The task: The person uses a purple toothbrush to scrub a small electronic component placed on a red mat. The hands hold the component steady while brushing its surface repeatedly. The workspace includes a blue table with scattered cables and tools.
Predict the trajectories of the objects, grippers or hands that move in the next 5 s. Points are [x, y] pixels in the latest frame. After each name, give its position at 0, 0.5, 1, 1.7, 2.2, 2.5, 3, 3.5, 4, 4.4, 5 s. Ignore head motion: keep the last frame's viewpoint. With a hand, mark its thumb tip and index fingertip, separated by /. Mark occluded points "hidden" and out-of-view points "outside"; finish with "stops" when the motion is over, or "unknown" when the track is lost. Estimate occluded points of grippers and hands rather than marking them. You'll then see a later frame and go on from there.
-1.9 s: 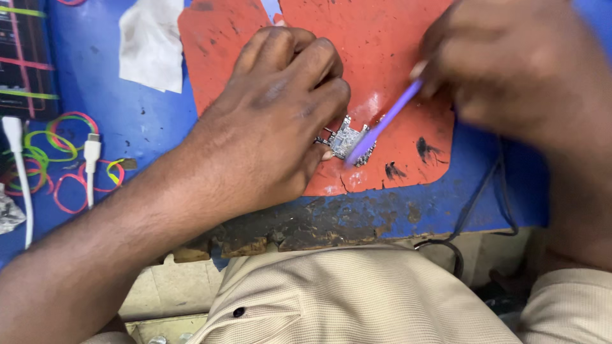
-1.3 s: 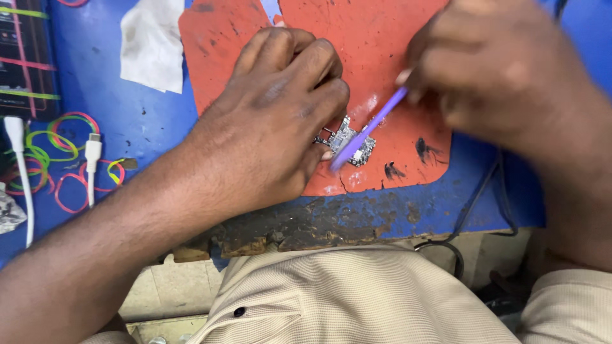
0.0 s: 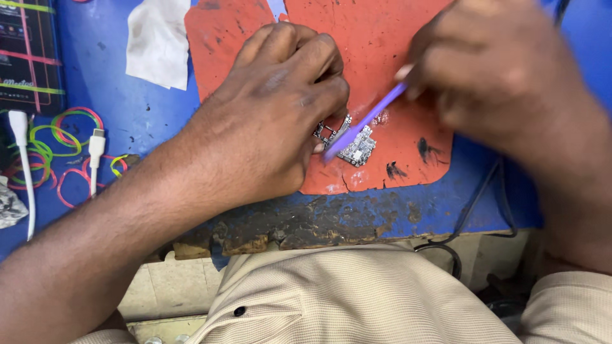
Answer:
purple toothbrush: [371, 116] [364, 132] [397, 102] [452, 23] [417, 89] [421, 86] [417, 92] [373, 130] [386, 108] [388, 113] [386, 81]
small phone circuit board: [349, 142] [347, 143] [346, 144] [360, 125] [336, 125] [337, 137] [350, 126] [351, 133] stops
left hand: [302, 137]/[329, 121] [305, 137]/[326, 117] [302, 132]/[326, 116] [329, 122]/[332, 108] [309, 135]/[306, 91] [302, 128]/[328, 104] [326, 150]/[340, 84] [319, 142]/[364, 110] [315, 131]/[352, 103] [317, 136]/[352, 90] [314, 128]/[350, 78]
right hand: [424, 83]/[432, 96] [438, 87]/[429, 94] [445, 63]/[434, 69] [521, 41]/[507, 50] [491, 43]/[474, 54] [481, 35]/[473, 49] [484, 35]/[471, 45] [444, 87]/[424, 83] [444, 75]/[439, 88] [451, 55]/[443, 74] [446, 58]/[452, 71]

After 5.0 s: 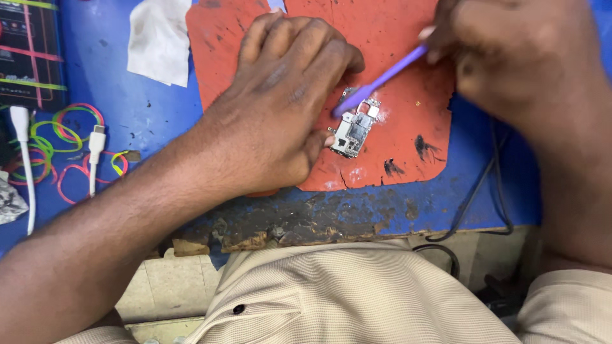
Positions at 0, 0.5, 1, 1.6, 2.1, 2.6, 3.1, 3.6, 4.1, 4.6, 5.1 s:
purple toothbrush: [384, 77] [390, 70] [422, 65] [401, 79] [393, 102] [378, 125] [415, 84] [394, 102] [380, 117] [404, 83] [379, 116]
left hand: [314, 123]/[349, 72] [310, 122]/[348, 72] [312, 127]/[353, 86] [312, 125]/[349, 100] [314, 128]/[349, 96] stops
right hand: [443, 54]/[449, 66] [453, 47]/[445, 60] [483, 40]/[462, 43] [458, 55]/[437, 61] [449, 76]/[438, 82] [443, 75]/[436, 83] [451, 64]/[448, 73] [450, 74]/[442, 82] [456, 68]/[440, 73] [460, 44]/[443, 57] [447, 77]/[435, 74]

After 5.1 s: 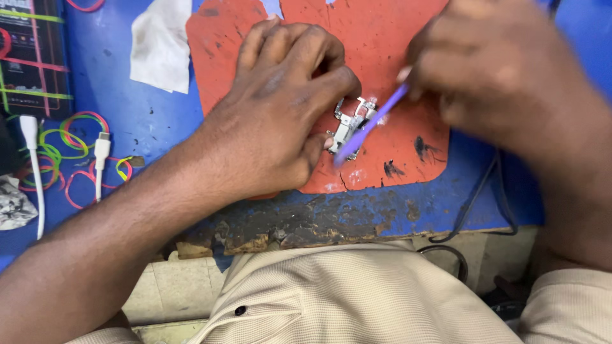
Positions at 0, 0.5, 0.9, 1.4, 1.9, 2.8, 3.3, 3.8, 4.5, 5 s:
purple toothbrush: [376, 119] [378, 110] [370, 126] [363, 129] [384, 94] [390, 94] [384, 108] [372, 129] [379, 118] [386, 92]
left hand: [311, 133]/[344, 99] [308, 133]/[341, 101] [311, 133]/[344, 98] [313, 134]/[346, 99] [313, 117]/[344, 101] [312, 133]/[341, 107] stops
right hand: [443, 79]/[431, 76] [449, 80]/[439, 82] [446, 85]/[431, 90] [436, 92]/[429, 85] [438, 74]/[434, 76] [443, 64]/[435, 66] [441, 67]/[432, 78] [441, 81]/[434, 86] [450, 81]/[440, 85] [450, 74]/[442, 75]

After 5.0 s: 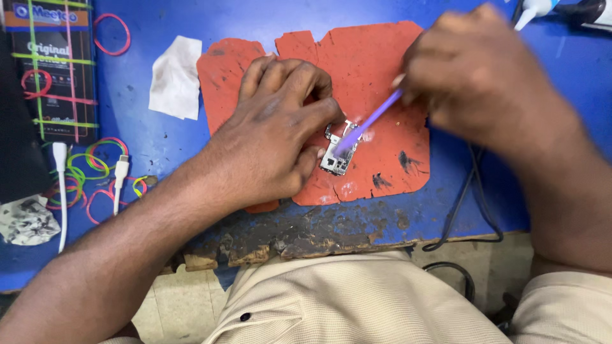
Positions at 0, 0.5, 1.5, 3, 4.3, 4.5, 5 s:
purple toothbrush: [373, 118] [368, 114] [365, 116] [353, 135] [372, 123] [357, 148] [376, 120]
right hand: [427, 101]/[420, 102] [415, 100]/[414, 101] [409, 104]/[396, 98] [405, 102]/[400, 102] [423, 103]/[415, 102] [427, 112]/[415, 107] [431, 105]/[419, 101]

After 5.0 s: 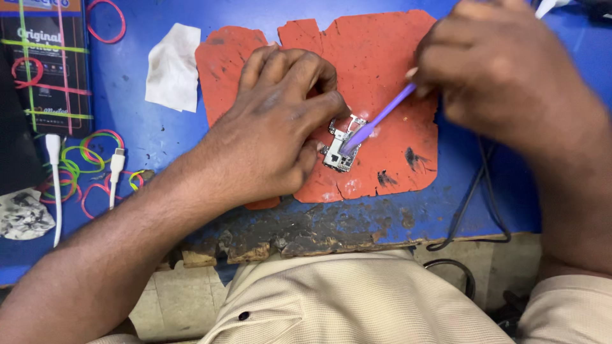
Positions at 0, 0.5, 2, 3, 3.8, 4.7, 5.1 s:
purple toothbrush: [382, 115] [386, 118] [373, 122] [389, 102] [408, 65] [389, 111] [393, 97]
left hand: [305, 145]/[335, 118] [306, 142]/[337, 117] [305, 144]/[337, 115] [307, 145]/[337, 120] [315, 141]/[338, 105] [314, 147]/[338, 112] [313, 146]/[338, 116]
right hand: [440, 99]/[428, 95] [438, 91]/[434, 91] [427, 96]/[421, 95] [416, 83]/[415, 79] [457, 44]/[471, 31] [434, 73]/[425, 78] [438, 60]/[413, 72]

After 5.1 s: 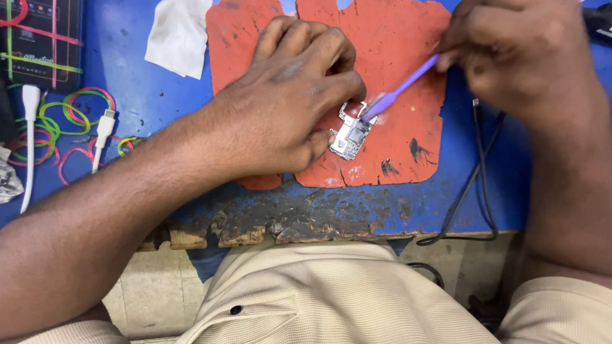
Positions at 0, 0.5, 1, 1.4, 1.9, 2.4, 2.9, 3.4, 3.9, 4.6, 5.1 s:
purple toothbrush: [404, 87] [378, 119] [372, 120] [381, 116] [375, 132] [397, 104] [398, 90] [378, 111] [382, 109] [382, 121] [366, 130]
right hand: [450, 54]/[427, 63] [434, 84]/[429, 85] [436, 81]/[426, 81] [439, 80]/[430, 81] [435, 85]/[432, 90] [437, 74]/[429, 80] [461, 58]/[447, 69] [448, 71]/[437, 73] [445, 68]/[442, 76] [431, 83]/[429, 89] [430, 90]/[426, 92]

